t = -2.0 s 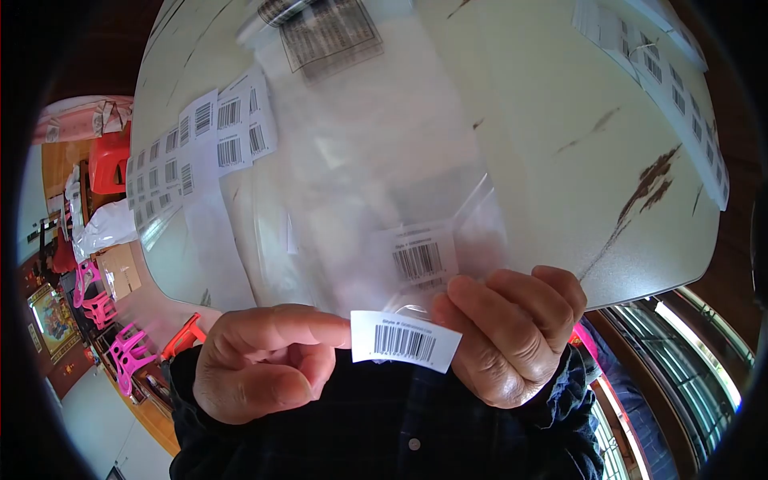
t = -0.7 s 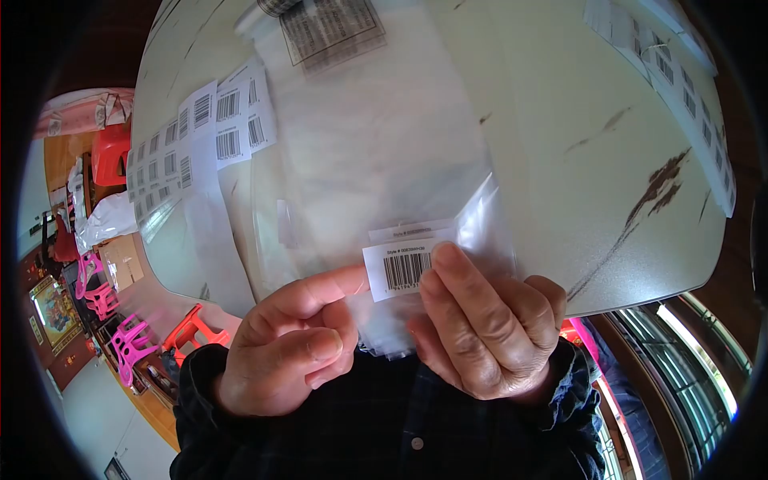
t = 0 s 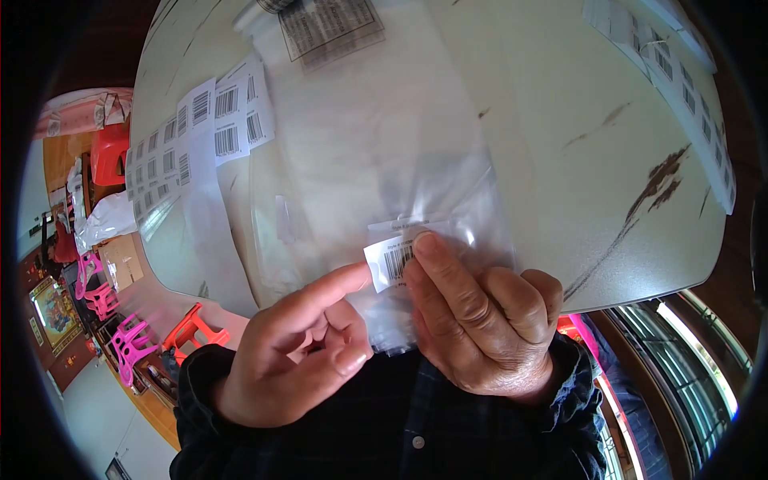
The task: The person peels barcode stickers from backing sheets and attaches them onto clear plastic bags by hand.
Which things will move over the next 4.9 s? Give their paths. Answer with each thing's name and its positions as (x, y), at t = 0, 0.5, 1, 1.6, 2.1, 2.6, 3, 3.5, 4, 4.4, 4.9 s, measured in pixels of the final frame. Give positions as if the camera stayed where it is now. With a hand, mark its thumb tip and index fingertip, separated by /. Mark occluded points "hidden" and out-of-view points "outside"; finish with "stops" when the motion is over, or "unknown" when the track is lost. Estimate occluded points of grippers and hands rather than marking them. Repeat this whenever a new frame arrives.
clear plastic bag: hidden hidden hidden outside outside outside outside (238, 45) (205, 73) (284, 151) (338, 185)
left hand: (359, 354)/(365, 265) (366, 331)/(352, 245) (368, 296)/(381, 251) (228, 286)/(197, 258) (220, 271)/(194, 239) (220, 274)/(195, 248) (219, 269)/(195, 243) (165, 312)/(153, 257) (133, 167)/(166, 130) (195, 268)/(180, 250) (271, 308)/(285, 339)
right hand: (435, 280)/(416, 271) (430, 286)/(416, 277) (474, 312)/(476, 288) (455, 310)/(458, 271) outside outside unknown

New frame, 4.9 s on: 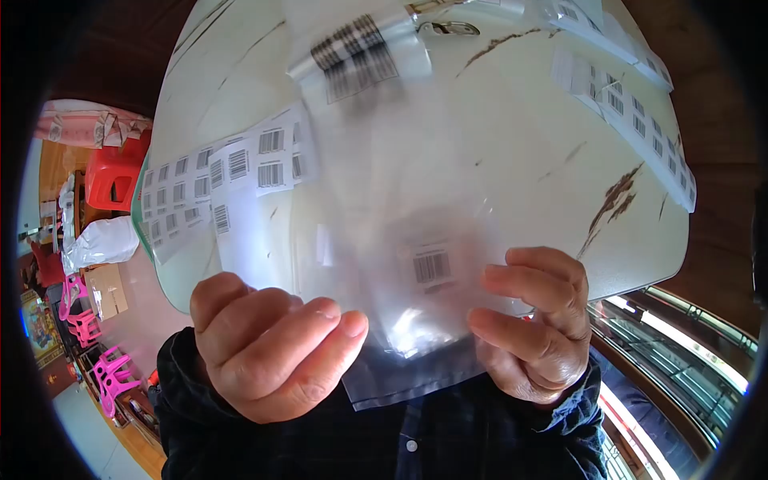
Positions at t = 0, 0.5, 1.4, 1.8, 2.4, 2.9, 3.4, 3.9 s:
white barcode sticker: (221, 218) (221, 218) (221, 218) (242, 245) (239, 292) (241, 307) (252, 326) (229, 320)
white barcode sticker: (238, 164) (238, 164) (238, 164) (274, 192) (281, 238) (280, 256) (296, 276) (244, 245)
long sticker backing strip: (244, 240) (244, 240) (247, 237) (261, 267) (269, 302) (275, 312) (289, 322) (272, 308)
clear plastic bag: (396, 210) (407, 202) (400, 188) stops
left hand: (336, 304)/(361, 318) (361, 304)/(378, 309) (292, 316)/(273, 288) (278, 355)/(266, 331) (275, 391)/(267, 372) (273, 353)/(251, 321) (263, 348)/(257, 334) (214, 325)/(221, 322)
right hand: (462, 325)/(466, 319) (475, 317)/(478, 315) (434, 418)/(430, 411) (311, 407)/(293, 342) (288, 360)/(270, 327) (279, 368)/(253, 342) (289, 371)/(255, 354) (290, 367)/(263, 312)

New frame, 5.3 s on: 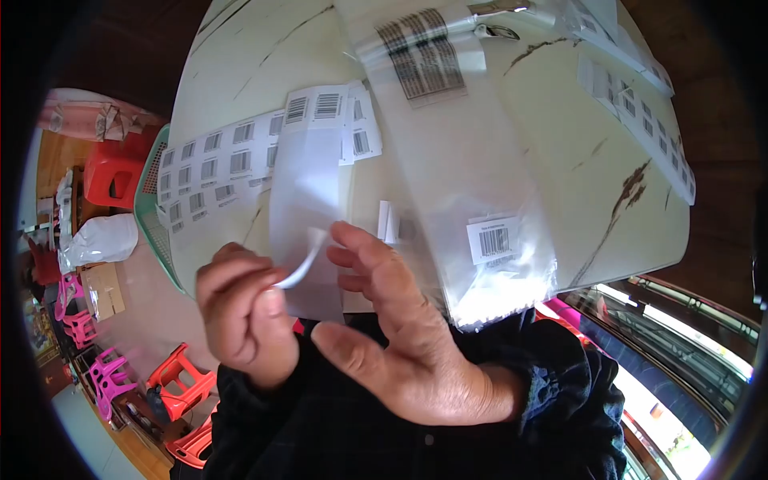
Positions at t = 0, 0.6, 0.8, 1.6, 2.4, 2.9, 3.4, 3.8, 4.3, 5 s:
white barcode sticker: (305, 259) (360, 264) (373, 294) (393, 326) (504, 262) (496, 241) (494, 243) (496, 242) (486, 245) (488, 243)
left hand: (276, 293)/(278, 277) (366, 300)/(351, 263) (357, 309)/(344, 266) (335, 328)/(336, 311) (443, 300)/(457, 252) (453, 278)/(460, 238) (452, 286)/(457, 233) (458, 284)/(459, 234) (484, 309)/(460, 241) (446, 275)/(468, 225)
right hand: (335, 332)/(346, 226) (359, 348)/(340, 254) (382, 353)/(354, 275) (457, 395)/(454, 375) (491, 297)/(488, 292) (485, 301)/(489, 299) (488, 303)/(493, 300) (497, 289)/(501, 270) (487, 292)/(487, 252) (525, 295)/(531, 265)

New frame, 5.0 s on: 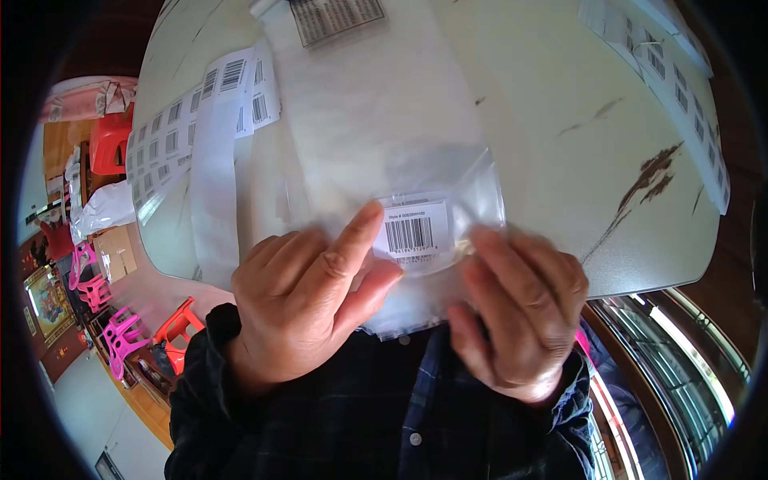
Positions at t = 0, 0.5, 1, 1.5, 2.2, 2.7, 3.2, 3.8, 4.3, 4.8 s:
left hand: (365, 264)/(375, 206) (333, 287)/(314, 240) (246, 262)/(221, 211) (242, 211)/(230, 196) (249, 247)/(233, 203) (249, 256)/(230, 210) (250, 249)/(231, 207) (250, 258)/(220, 211) stops
right hand: (465, 304)/(474, 269) (451, 305)/(469, 259) (224, 409)/(188, 318) (118, 456)/(51, 350) (602, 252)/(587, 150) (636, 144)/(601, 79) (603, 64)/(582, 48) outside outside unknown

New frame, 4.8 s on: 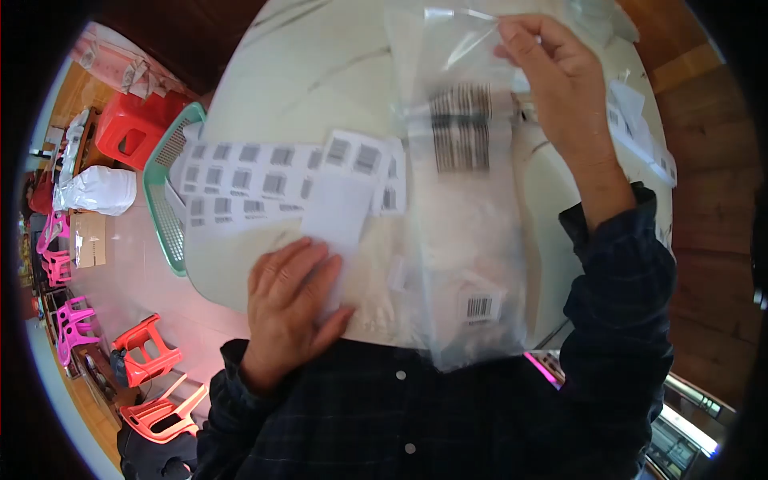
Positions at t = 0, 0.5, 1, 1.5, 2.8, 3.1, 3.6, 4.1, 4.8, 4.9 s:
white barcode sticker: (367, 158) (367, 158) (367, 158) (367, 158) (367, 158) (367, 158) (397, 202) (497, 271) (450, 327) (445, 337)
long sticker backing strip: (332, 223) (332, 223) (332, 223) (332, 223) (332, 223) (332, 223) (355, 287) (439, 346) (421, 392) (420, 394)
clear plastic bag: (450, 60) (467, 153) (494, 193) (475, 254) (471, 239) stops
left hand: (341, 306)/(335, 263) (350, 287)/(350, 245) (402, 301)/(403, 237) (458, 349)/(473, 351) (438, 395)/(431, 375) (369, 320)/(354, 289) (347, 389)/(342, 371) (391, 445)/(403, 418) (426, 366)/(436, 348) (415, 374)/(429, 359)
right hand: (507, 42)/(499, 35) (551, 213)/(553, 179) (533, 288)/(543, 295) (526, 345)/(533, 351) (570, 326)/(567, 322) (586, 338)/(584, 332) (459, 379)/(449, 284) (426, 362)/(412, 294) (431, 382)/(404, 365) (434, 383)/(405, 372)

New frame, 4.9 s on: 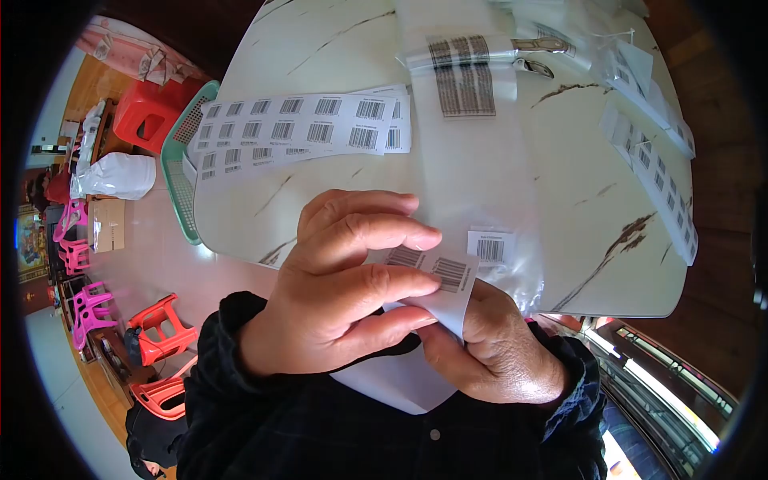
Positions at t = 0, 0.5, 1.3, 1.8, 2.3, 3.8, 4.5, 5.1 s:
white barcode sticker: (449, 275) (437, 294) (372, 180) (344, 201) (369, 219) (359, 281) (390, 271) (476, 291)
long sticker backing strip: (418, 338) (412, 340) (522, 333) (618, 180) (618, 189) stops
left hand: (413, 315)/(427, 290) (405, 317)/(406, 314) (345, 194)/(362, 193) (324, 172)/(342, 187) (391, 202)/(387, 198) (346, 282)/(346, 274) (374, 262)/(383, 266) (439, 297)/(451, 282)
right hand: (436, 330)/(401, 308) (446, 344)/(403, 330) (525, 323)/(511, 257) (615, 135)/(605, 99) (613, 230)/(613, 186) (495, 304)/(505, 279) (503, 285)/(512, 278) (485, 309)/(496, 302)

